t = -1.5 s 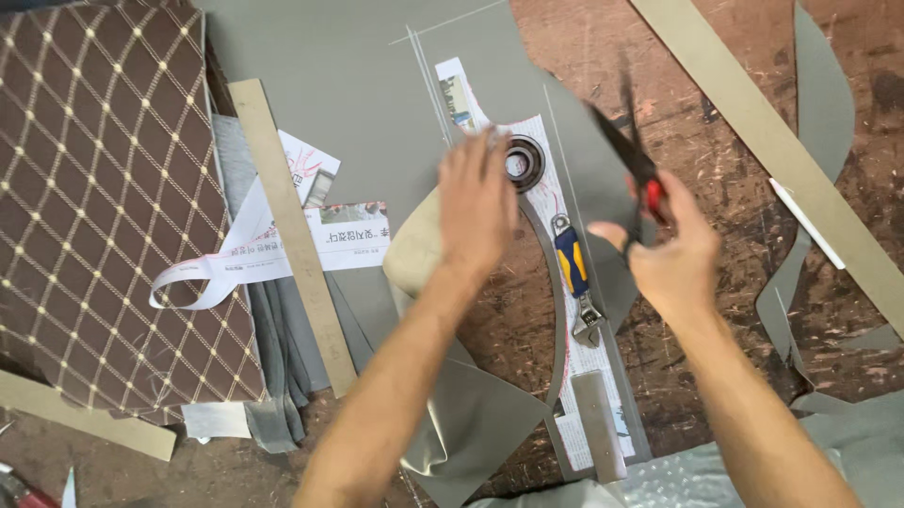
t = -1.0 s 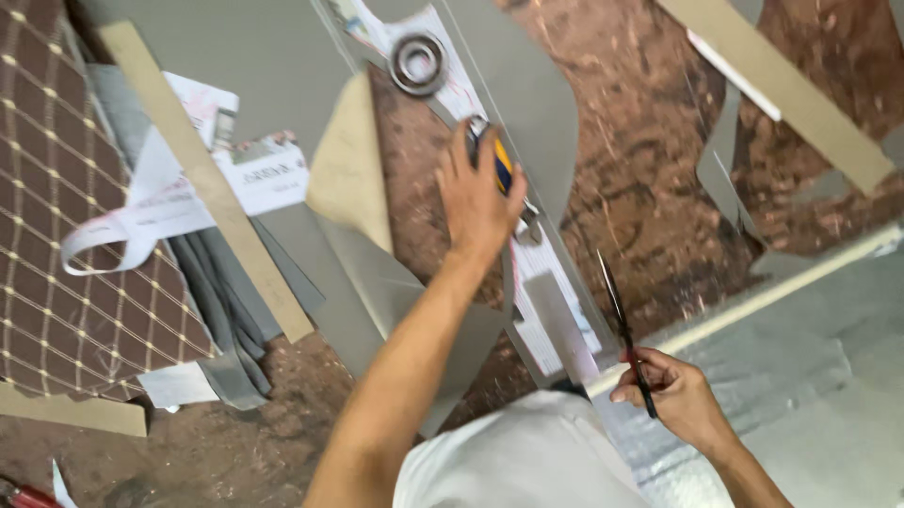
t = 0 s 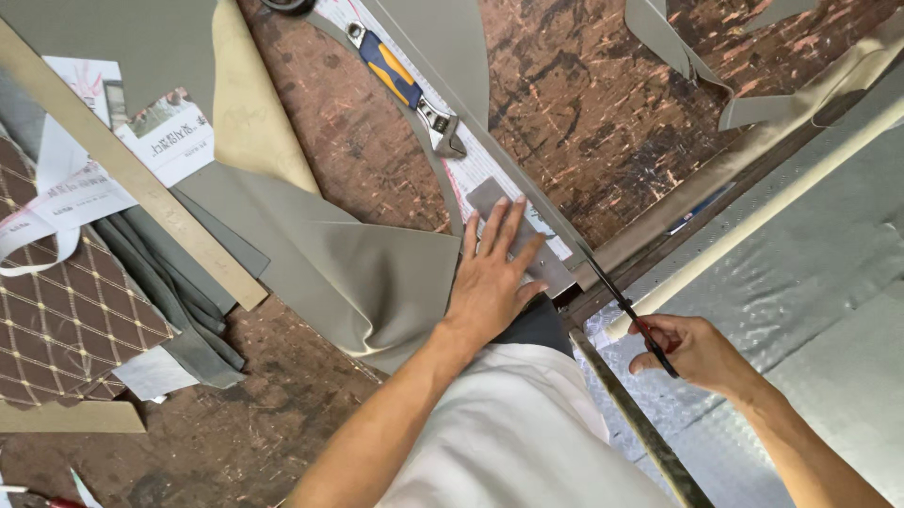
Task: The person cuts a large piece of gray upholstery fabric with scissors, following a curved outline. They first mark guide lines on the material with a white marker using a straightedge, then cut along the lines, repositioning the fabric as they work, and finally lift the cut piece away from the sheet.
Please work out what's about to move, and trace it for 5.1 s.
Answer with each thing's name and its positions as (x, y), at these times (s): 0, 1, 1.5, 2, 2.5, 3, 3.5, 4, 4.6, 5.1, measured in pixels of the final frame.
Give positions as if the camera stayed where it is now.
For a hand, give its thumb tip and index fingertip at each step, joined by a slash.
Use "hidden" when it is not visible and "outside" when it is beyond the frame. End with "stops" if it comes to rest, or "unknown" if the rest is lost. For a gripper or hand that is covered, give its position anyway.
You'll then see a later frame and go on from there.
scissors with red and black handles: (626, 306) (633, 303) (631, 301) (628, 298) (620, 294) (612, 284) (602, 272) (597, 263) (593, 256) (587, 248)
right hand: (632, 365)/(631, 337) (636, 364)/(641, 337) (632, 363)/(638, 337) (628, 359)/(635, 333) (620, 352)/(627, 322) (612, 344)/(620, 319) (602, 332)/(611, 309) (597, 322)/(608, 297) (592, 312)/(600, 290) (584, 302)/(590, 279)

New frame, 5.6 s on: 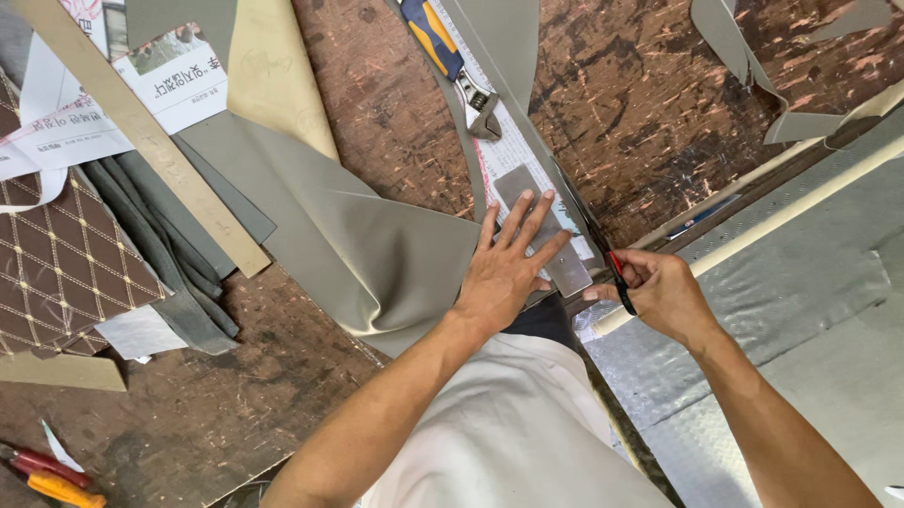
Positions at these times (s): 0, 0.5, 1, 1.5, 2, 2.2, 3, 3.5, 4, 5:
scissors with red and black handles: (600, 243) (597, 234) (592, 225) (587, 214) (580, 207) (581, 208) (581, 206) (579, 201) (566, 183) (548, 149)
left hand: (544, 289)/(570, 233) (544, 288)/(569, 234) (545, 289)/(572, 234) (547, 290)/(572, 235) (551, 294)/(572, 237) (551, 296)/(570, 238) (495, 184)/(491, 81) (499, 186)/(484, 89) (503, 189)/(484, 89) (479, 99)/(463, 39)
right hand: (588, 294)/(597, 269) (584, 287)/(592, 260) (581, 279)/(590, 249) (575, 268)/(585, 241) (570, 260)/(582, 238) (571, 259)/(579, 235) (572, 260)/(578, 240) (569, 253)/(580, 233) (560, 242)/(573, 225) (546, 217)/(558, 201)

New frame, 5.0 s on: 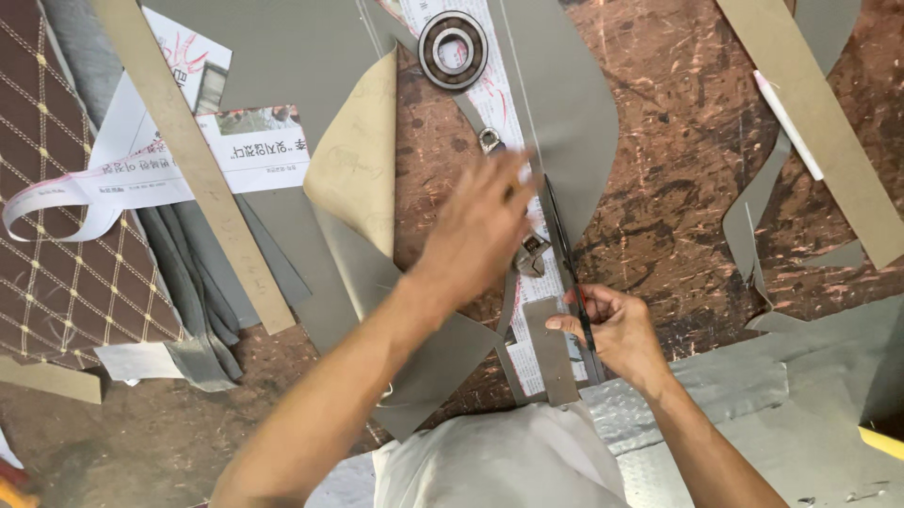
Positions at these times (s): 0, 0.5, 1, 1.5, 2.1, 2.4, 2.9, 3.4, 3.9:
scissors with red and black handles: (569, 261) (564, 247) (563, 228) (560, 208) (556, 180) (551, 154) (548, 135) (543, 114) (538, 91)
left hand: (531, 221)/(534, 170) (497, 72)/(489, 26) (495, 70)/(492, 25) (497, 72)/(495, 29) (499, 74)/(496, 29) (499, 73)/(496, 27) (501, 74)/(494, 25) stops
right hand: (553, 323)/(565, 307) (547, 310)/(558, 290) (545, 289)/(555, 269) (540, 271)/(551, 251) (535, 244)/(546, 224) (530, 223)/(541, 204) (528, 205)/(541, 188) (521, 184)/(535, 168) (518, 162)/(533, 147)

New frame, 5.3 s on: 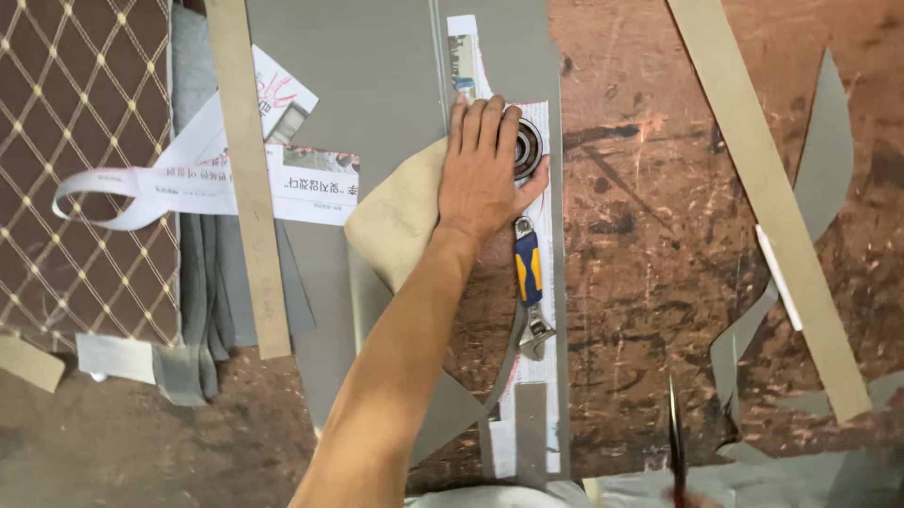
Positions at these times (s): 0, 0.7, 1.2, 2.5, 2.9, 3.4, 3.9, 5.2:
scissors with red and black handles: (678, 466) (663, 108) (654, 107) (632, 115) (626, 119) (619, 142) (594, 163) (543, 161)
left hand: (544, 160)/(509, 108) (539, 182)/(527, 133) (543, 186)/(531, 141) (535, 159)/(508, 136) (468, 108)/(462, 71) (485, 114)/(468, 68) (491, 112)/(475, 69) (503, 111)/(491, 72)
right hand: (645, 443)/(649, 422) (721, 144)/(710, 125) (725, 142)/(707, 118) (700, 154)/(678, 134) (681, 162)/(677, 143) (657, 200)/(663, 178) (609, 227)/(620, 214) (528, 226)/(542, 222)

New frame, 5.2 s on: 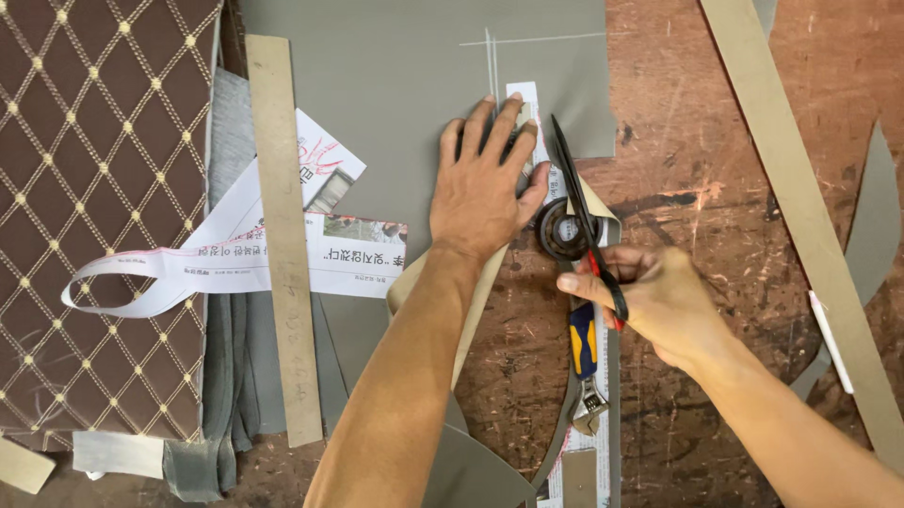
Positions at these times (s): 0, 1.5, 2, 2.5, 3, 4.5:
scissors with red and black handles: (583, 219) (565, 163) (558, 156) (574, 147) (624, 47) (585, 56)
left hand: (542, 167)/(529, 129) (539, 171)/(527, 122) (530, 172)/(520, 125) (523, 173)/(523, 125) (521, 182)/(529, 136) (524, 185)/(532, 139)
right hand: (570, 286)/(581, 280) (540, 220)/(548, 219) (533, 208)/(536, 207) (574, 192)/(574, 206) (694, 89)/(670, 63) (658, 102)/(633, 79)

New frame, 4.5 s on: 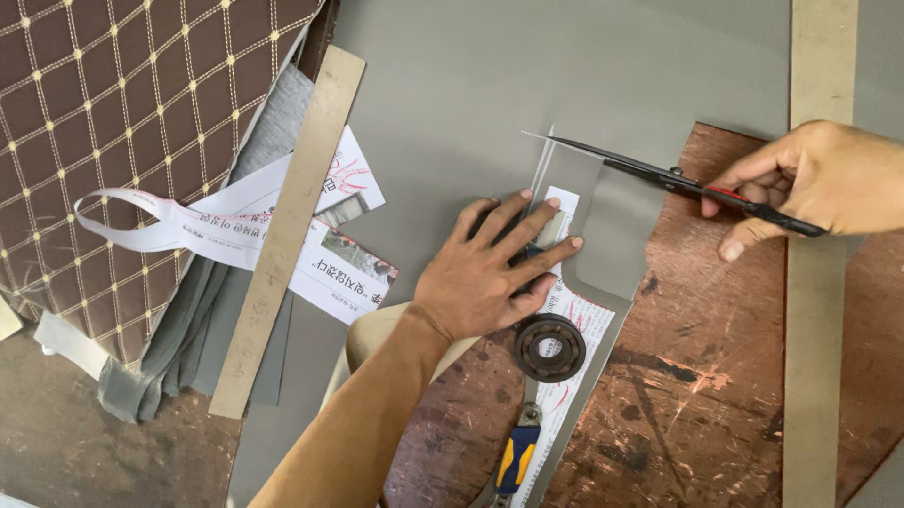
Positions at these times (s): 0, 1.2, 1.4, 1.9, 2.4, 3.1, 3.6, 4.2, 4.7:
scissors with red and black handles: (675, 179) outside outside stops
round metal ball bearing: (549, 347) (549, 347) (551, 336) (612, 304) (706, 396) (706, 396) (706, 396) (706, 396) hidden
blue and yellow adjustable wrench: (514, 466) (514, 466) (514, 466) (514, 466) (528, 435) outside stops
gray fabric piece with white paper pattern: (552, 405) (552, 405) (552, 405) (552, 405) (552, 405) (552, 405) (552, 405) outside (624, 430)
large gray fabric sheet: (421, 226) (387, 339) (385, 361) (376, 406) (387, 385) stops
left hand: (551, 279)/(578, 241) (394, 488)/(364, 452) outside/(374, 481) outside outside outside outside outside unknown
right hand: (730, 256)/(718, 219) (810, 334)/(876, 299) (598, 323)/(607, 268) (607, 302)/(648, 229) (530, 391)/(566, 357) outside outside outside outside

